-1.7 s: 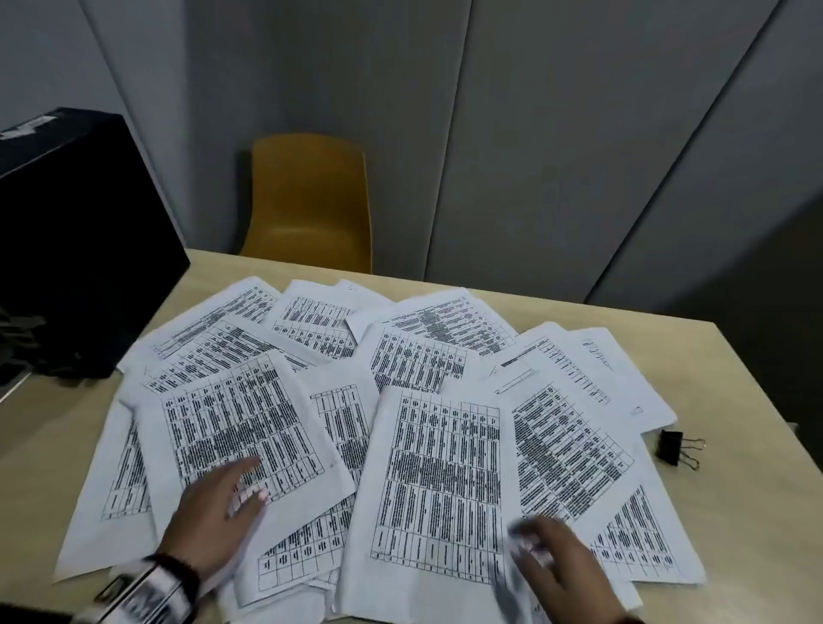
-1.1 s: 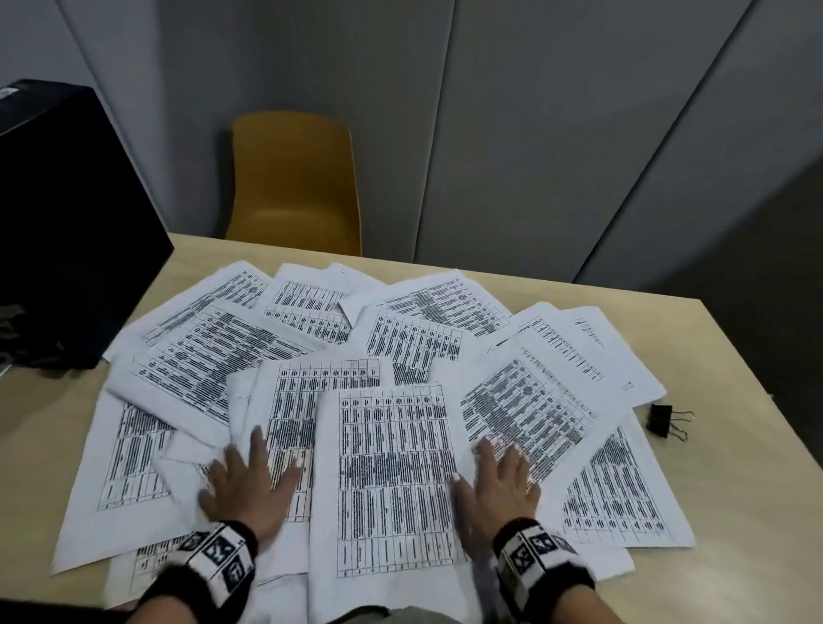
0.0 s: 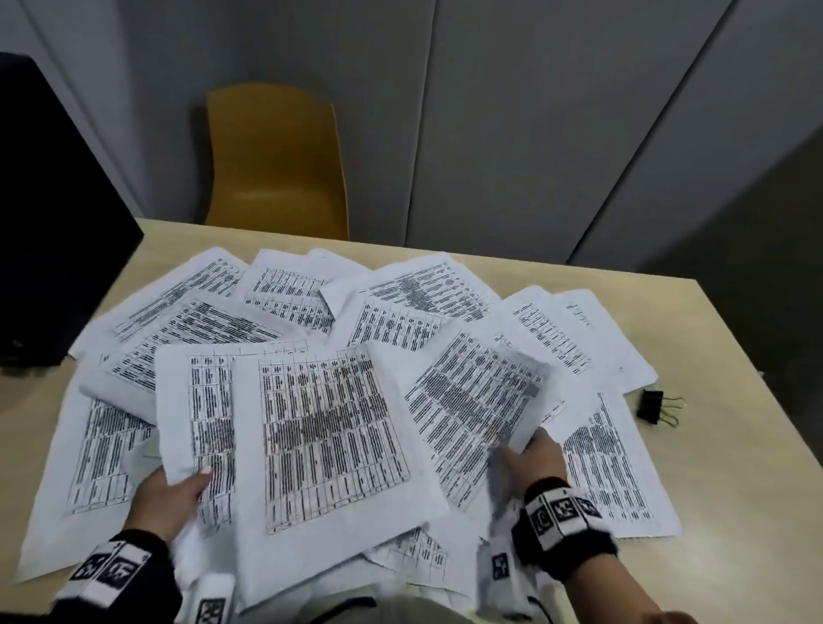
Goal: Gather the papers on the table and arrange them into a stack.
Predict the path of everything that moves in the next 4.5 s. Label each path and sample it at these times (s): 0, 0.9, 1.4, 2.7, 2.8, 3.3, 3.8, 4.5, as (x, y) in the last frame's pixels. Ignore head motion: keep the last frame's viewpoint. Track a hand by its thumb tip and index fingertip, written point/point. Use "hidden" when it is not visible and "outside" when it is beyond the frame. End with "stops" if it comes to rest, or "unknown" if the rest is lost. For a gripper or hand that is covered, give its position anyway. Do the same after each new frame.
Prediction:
bundle of printed papers: (334, 457) (279, 429) (282, 438) (354, 452) (359, 444) (410, 442) (437, 437) (408, 438)
printed paper sheet: (473, 409) (470, 410) (502, 377) (516, 353) (535, 340) (443, 423) (446, 430) (434, 427)
left hand: (207, 473)/(206, 467) (231, 485)/(207, 475) (222, 502)/(211, 491) (285, 492)/(275, 478) (282, 489)/(273, 478) (338, 468)/(323, 445) (279, 431)/(234, 403) (296, 442)/(288, 420)
right hand: (499, 448)/(518, 443) (502, 445)/(573, 421) (570, 401)/(578, 406) (570, 412)/(574, 418) (577, 407)/(577, 411) (501, 463)/(506, 459) (479, 473)/(500, 468) (461, 474)/(479, 485)

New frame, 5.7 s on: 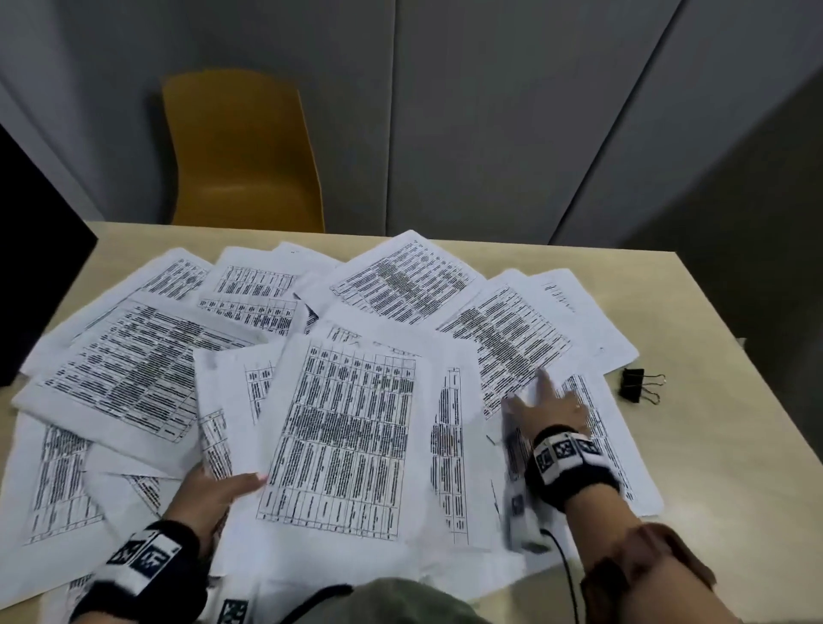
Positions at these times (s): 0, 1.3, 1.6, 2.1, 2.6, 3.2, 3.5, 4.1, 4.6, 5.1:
bundle of printed papers: (347, 444) (351, 446) (361, 452) (355, 451) (339, 450) (364, 454) (337, 470) (323, 450) (318, 439) (318, 445)
printed paper sheet: (396, 283) (396, 283) (396, 283) (396, 283) (396, 283) (396, 283) (396, 283) (396, 283) (396, 283) (470, 365)
left hand: (266, 481)/(259, 458) (266, 484)/(262, 462) (270, 482)/(263, 462) (268, 484)/(264, 460) (266, 483)/(262, 458) (262, 454)/(260, 442) (277, 471)/(263, 444) (252, 476)/(245, 454) (249, 471)/(233, 447) (247, 470)/(240, 453)
right hand: (510, 399)/(542, 376) (549, 439)/(590, 429) (482, 438)/(511, 455) (505, 459)/(516, 455) (634, 433)/(628, 414) (456, 444)/(464, 430) (410, 451)/(421, 435) (494, 347)/(495, 355) (447, 320)/(443, 322) (532, 391)/(520, 379)

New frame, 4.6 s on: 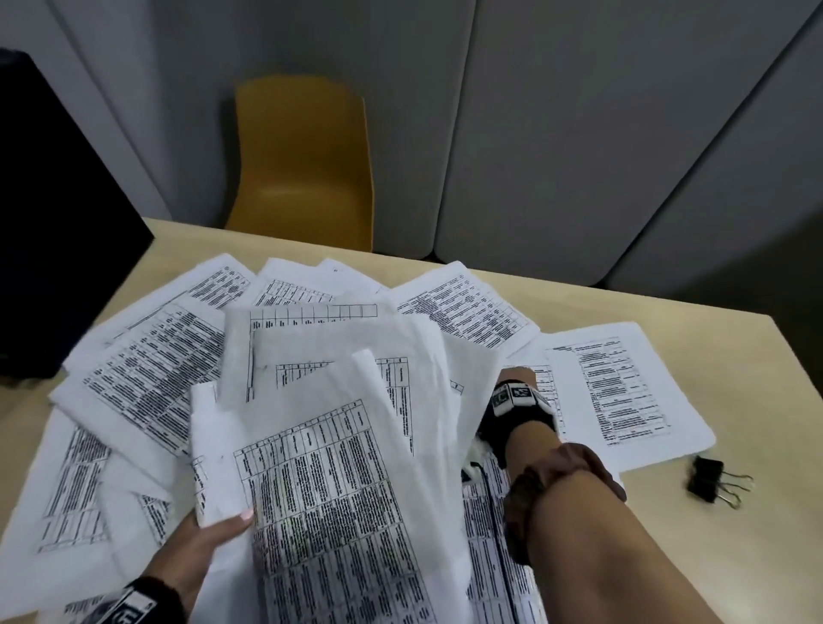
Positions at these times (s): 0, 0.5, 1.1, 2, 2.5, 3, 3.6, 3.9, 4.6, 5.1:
bundle of printed papers: (334, 482) (333, 489) (345, 514) (343, 513) (344, 513) (341, 513) (345, 511) (333, 514) (362, 492) (396, 476)
printed paper sheet: (457, 313) (515, 449) (522, 492) (528, 511) (540, 524) (538, 519) (751, 449) (517, 467) (361, 499) (401, 504)
left hand: (258, 512)/(247, 477) (256, 510)/(253, 485) (268, 514)/(261, 487) (265, 514)/(261, 485) (267, 510)/(263, 483) (264, 512)/(264, 487) (266, 512)/(263, 487) (268, 512)/(265, 487) (276, 537)/(272, 509) (294, 538)/(296, 498)
right hand: (490, 370)/(486, 369) (581, 469)/(567, 450) (593, 479)/(611, 469) (586, 503)/(590, 502) (551, 512)/(584, 507) (536, 552)/(569, 554) (694, 492)/(715, 509) (511, 490)/(539, 501) (435, 501)/(453, 497) (434, 542)/(454, 513)

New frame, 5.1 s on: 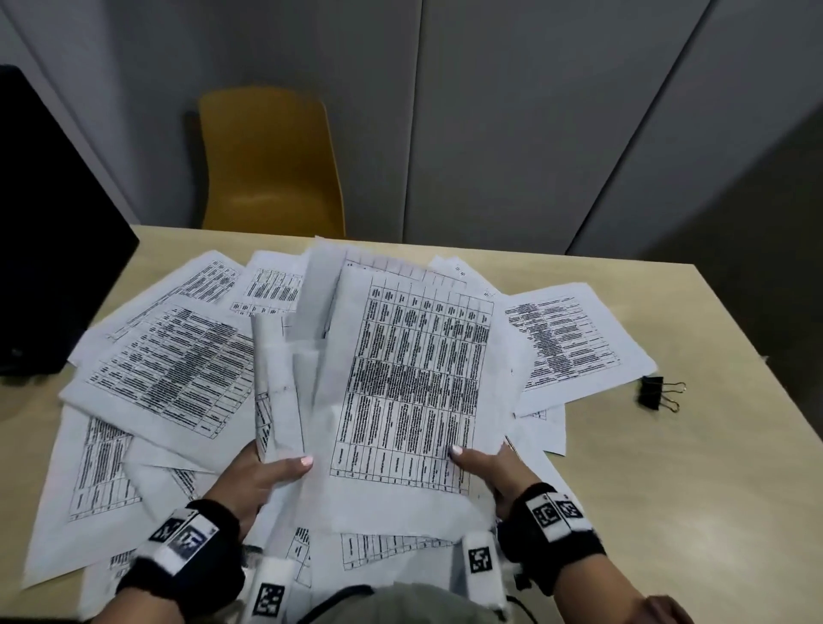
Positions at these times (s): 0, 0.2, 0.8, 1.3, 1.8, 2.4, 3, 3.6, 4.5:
bundle of printed papers: (399, 412) (408, 428) (442, 413) (440, 409) (442, 410) (439, 411) (437, 413) (457, 403) (423, 401)
printed paper sheet: (170, 371) (170, 371) (209, 379) (240, 407) (236, 409) (198, 373) (147, 298) (313, 339) (401, 351)
printed paper sheet: (411, 392) (418, 408) (456, 382) (453, 383) (455, 382) (450, 384) (445, 392) (471, 369) hidden
left hand: (318, 467)/(313, 441) (330, 464)/(319, 442) (260, 473)/(243, 437) (203, 436)/(151, 428) (195, 458)/(165, 469) (161, 444)/(150, 445) (86, 385)/(81, 416) (279, 407)/(239, 402) (352, 399)/(339, 387)
right hand: (437, 455)/(450, 442) (456, 470)/(474, 474) (475, 452)/(471, 467) (467, 455)/(481, 475) (467, 470)/(487, 486) (470, 452)/(489, 466) (471, 448)/(489, 462) (470, 446)/(488, 458) (469, 409)/(463, 438)

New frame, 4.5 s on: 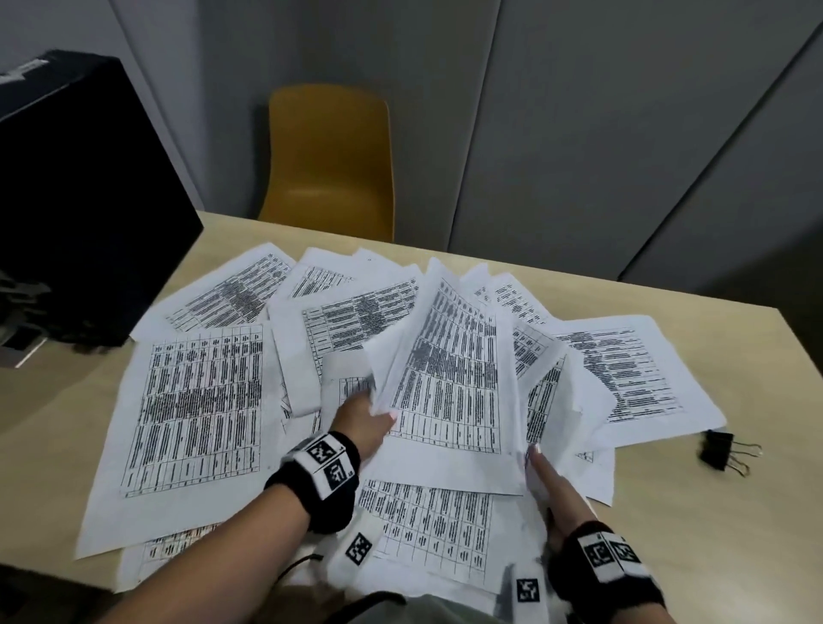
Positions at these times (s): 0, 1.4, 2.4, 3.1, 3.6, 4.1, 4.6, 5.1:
bundle of printed papers: (463, 425) (453, 425) (454, 424) (484, 411) (472, 412) (462, 425) (449, 435) (457, 435)
printed paper sheet: (450, 373) (461, 390) (459, 388) (505, 364) (486, 376) (469, 383) hidden hidden
printed paper sheet: (193, 425) (193, 425) (199, 450) (235, 511) stops
left hand: (391, 413)/(378, 398) (238, 447)/(220, 433) (293, 428)/(269, 422) (327, 457)/(323, 448) (309, 449)/(300, 430) (187, 369)/(192, 389) (334, 430)/(331, 417) (324, 387)/(318, 380)
right hand: (512, 442)/(500, 468) (517, 477)/(528, 489) (504, 480)/(508, 494) (525, 478)/(511, 475) (511, 476)/(503, 479) (507, 483)/(503, 494) (502, 476)/(510, 493) (500, 476)/(522, 453)

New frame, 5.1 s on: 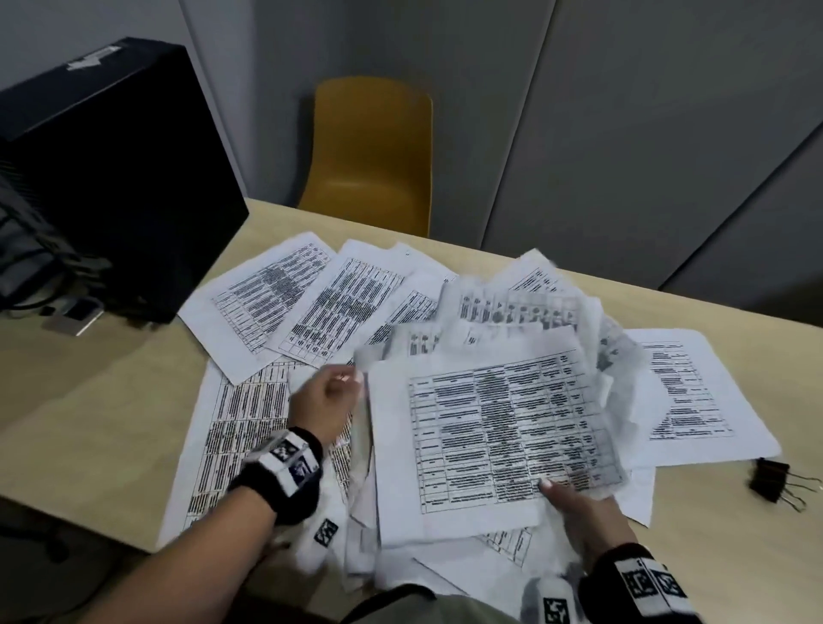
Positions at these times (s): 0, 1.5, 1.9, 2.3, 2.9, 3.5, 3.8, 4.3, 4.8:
bundle of printed papers: (489, 437) (493, 422) (494, 421) (495, 419) (494, 415) (489, 420) (490, 421) (487, 417) (484, 427)
printed paper sheet: (231, 437) (231, 437) (231, 437) (231, 437) (231, 437) (231, 437) (231, 437) (231, 437) (294, 547)
printed paper sheet: (257, 302) (270, 335) (259, 343) (262, 320) (288, 307) (288, 316) (283, 319) (299, 349) hidden
left hand: (360, 379)/(354, 371) (299, 383)/(298, 381) (308, 412)/(285, 400) (300, 391)/(272, 362) (261, 326)/(240, 315) (267, 367)/(237, 329) (253, 344)/(247, 351) (340, 361)/(314, 380) (285, 426)/(279, 422)
right hand: (533, 484)/(556, 463) (541, 462)/(582, 491) (540, 463)/(587, 493) (542, 463)/(577, 475) (538, 465)/(578, 495) (543, 459)/(579, 477) (544, 458)/(576, 482) (540, 462)/(579, 482) (540, 467)/(586, 493)

